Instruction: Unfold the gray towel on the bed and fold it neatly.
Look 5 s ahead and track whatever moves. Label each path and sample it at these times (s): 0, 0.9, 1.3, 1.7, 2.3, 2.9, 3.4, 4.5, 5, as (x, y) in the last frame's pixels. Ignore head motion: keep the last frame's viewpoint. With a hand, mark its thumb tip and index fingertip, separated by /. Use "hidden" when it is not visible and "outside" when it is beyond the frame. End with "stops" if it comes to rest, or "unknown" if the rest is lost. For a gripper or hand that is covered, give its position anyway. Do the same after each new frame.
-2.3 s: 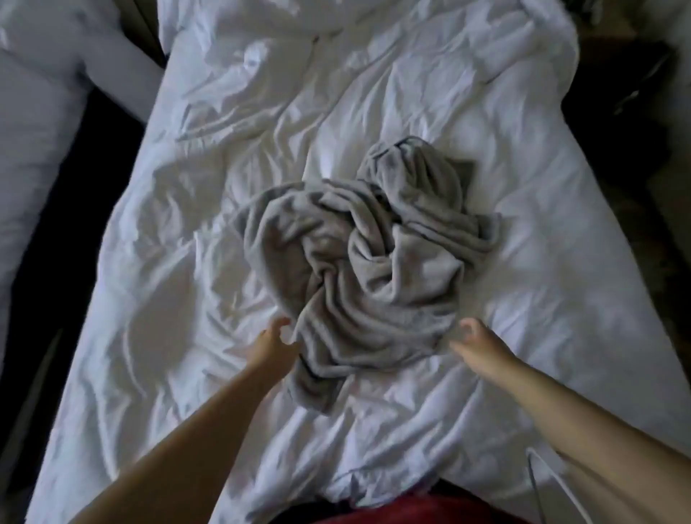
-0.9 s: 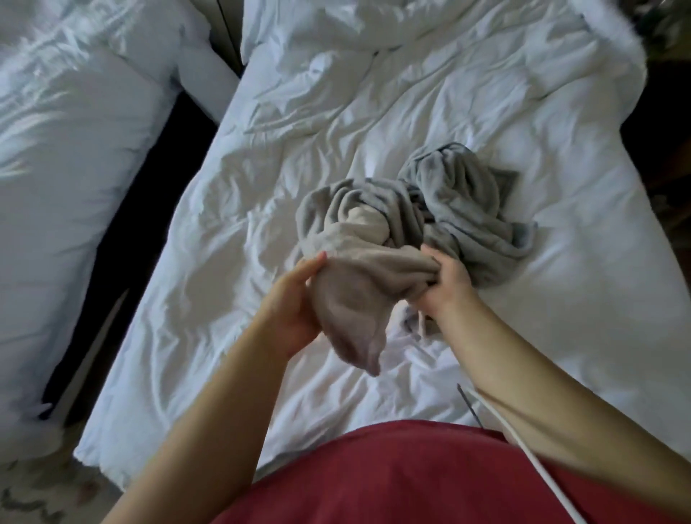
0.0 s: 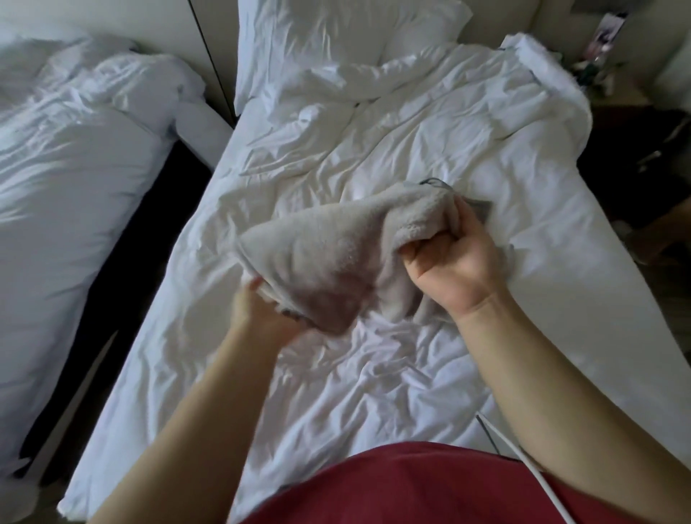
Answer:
gray towel: (356, 248) (387, 264) (396, 253) (431, 273) (423, 263) (408, 266) (417, 273) (402, 291) (407, 308)
left hand: (268, 267)/(298, 273) (279, 287)/(283, 296) (358, 280)/(372, 294) (314, 255)/(336, 267) (391, 270)/(405, 290) (359, 336)/(352, 352) (379, 331)/(377, 333) (379, 320)/(372, 295) (369, 333)/(364, 331)
right hand: (441, 201)/(427, 198) (463, 298)/(467, 294) (394, 287)/(382, 281) (536, 306)/(521, 300) (390, 333)/(388, 332) (454, 365)/(445, 360) (502, 385)/(488, 369) (400, 334)/(417, 312) (415, 349)/(421, 347)

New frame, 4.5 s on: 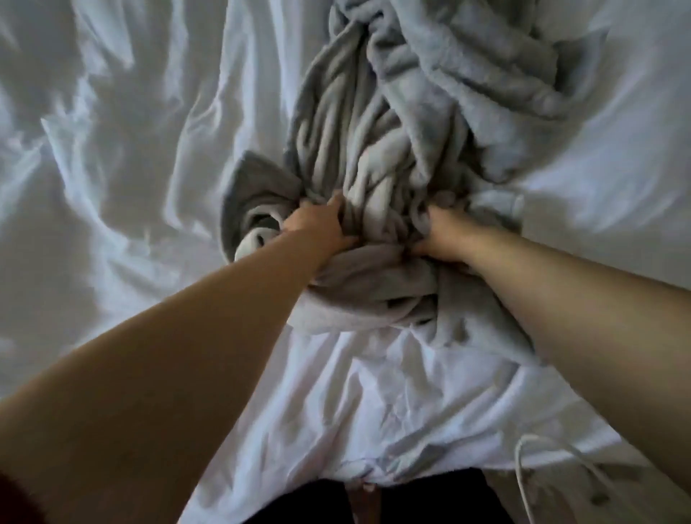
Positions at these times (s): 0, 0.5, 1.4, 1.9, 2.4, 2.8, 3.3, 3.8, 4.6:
gray towel: (394, 173) (406, 205) hidden hidden (456, 369) outside hidden (526, 519) (399, 229)
left hand: (359, 232)/(338, 184) (345, 257)/(335, 251) unknown
right hand: (395, 248)/(417, 198) (421, 272)/(428, 258) unknown

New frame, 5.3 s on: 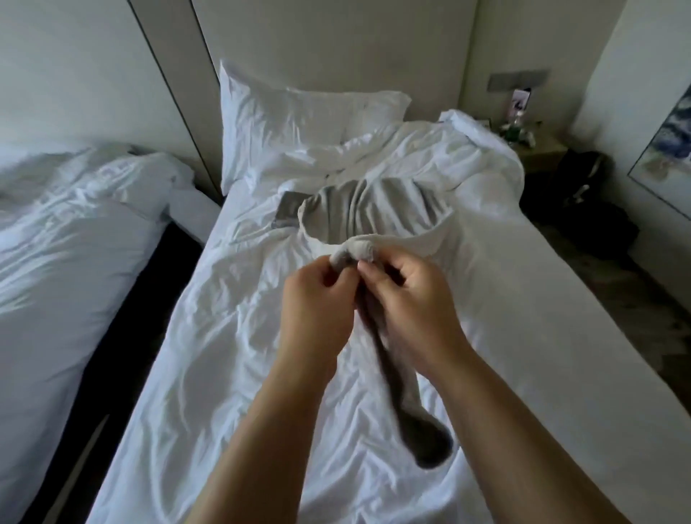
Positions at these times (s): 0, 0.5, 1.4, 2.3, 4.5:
gray towel: (373, 232) (372, 222) (366, 229) (368, 251) outside
left hand: (356, 270)/(370, 275) (361, 264)/(383, 274) (315, 255)/(357, 279) (164, 273)/(177, 270) outside
right hand: (359, 260)/(344, 258) (380, 249)/(370, 241) (358, 299)/(354, 268) (553, 245)/(545, 216) outside

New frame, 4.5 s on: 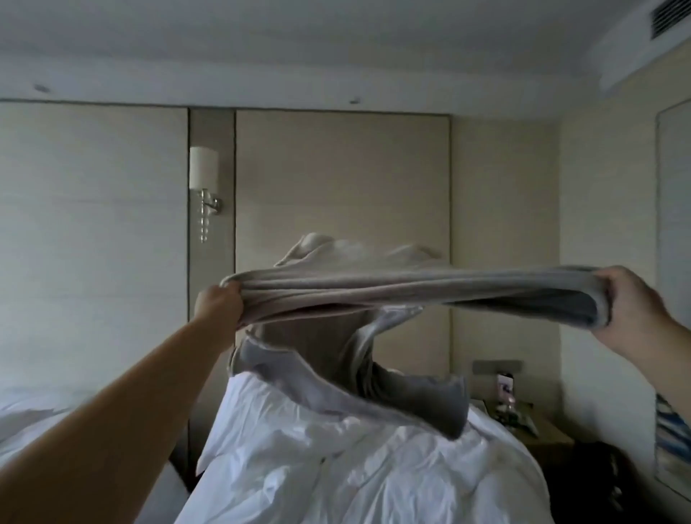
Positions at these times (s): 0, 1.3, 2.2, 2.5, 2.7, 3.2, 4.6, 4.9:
gray towel: (367, 313) outside outside outside outside outside outside outside

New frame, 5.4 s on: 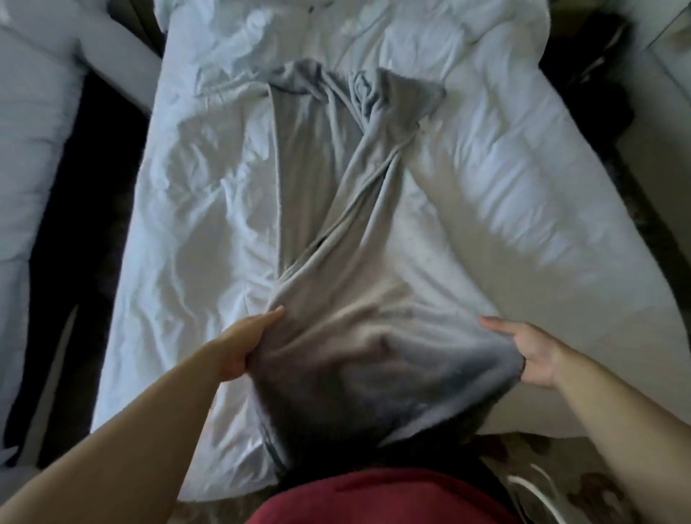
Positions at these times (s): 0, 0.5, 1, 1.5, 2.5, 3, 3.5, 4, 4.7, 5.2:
gray towel: (367, 281) (366, 239) (366, 210) (376, 202) (395, 125) (396, 187) (385, 133) (379, 302) (377, 227) (421, 60)
left hand: (286, 311)/(291, 328) (281, 210)/(297, 217) (289, 155)/(304, 183) (227, 13)/(241, 31) outside outside outside (297, 303)/(299, 302) (276, 105)/(285, 100) outside
right hand: (479, 323)/(464, 329) (514, 208)/(496, 212) (496, 105)/(471, 133) outside outside outside/(533, 17) outside (464, 307)/(457, 324) (513, 67)/(503, 68) outside

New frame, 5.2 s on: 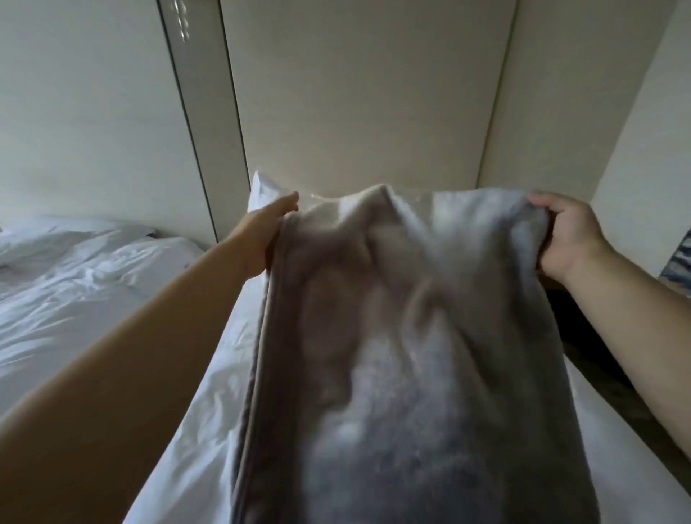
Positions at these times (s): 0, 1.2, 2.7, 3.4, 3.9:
gray towel: (410, 357) (386, 386) (371, 469) outside outside
left hand: (308, 207)/(305, 217) (309, 310)/(311, 308) (303, 518)/outside outside outside
right hand: (524, 199)/(512, 196) (453, 306)/(447, 300) outside outside outside

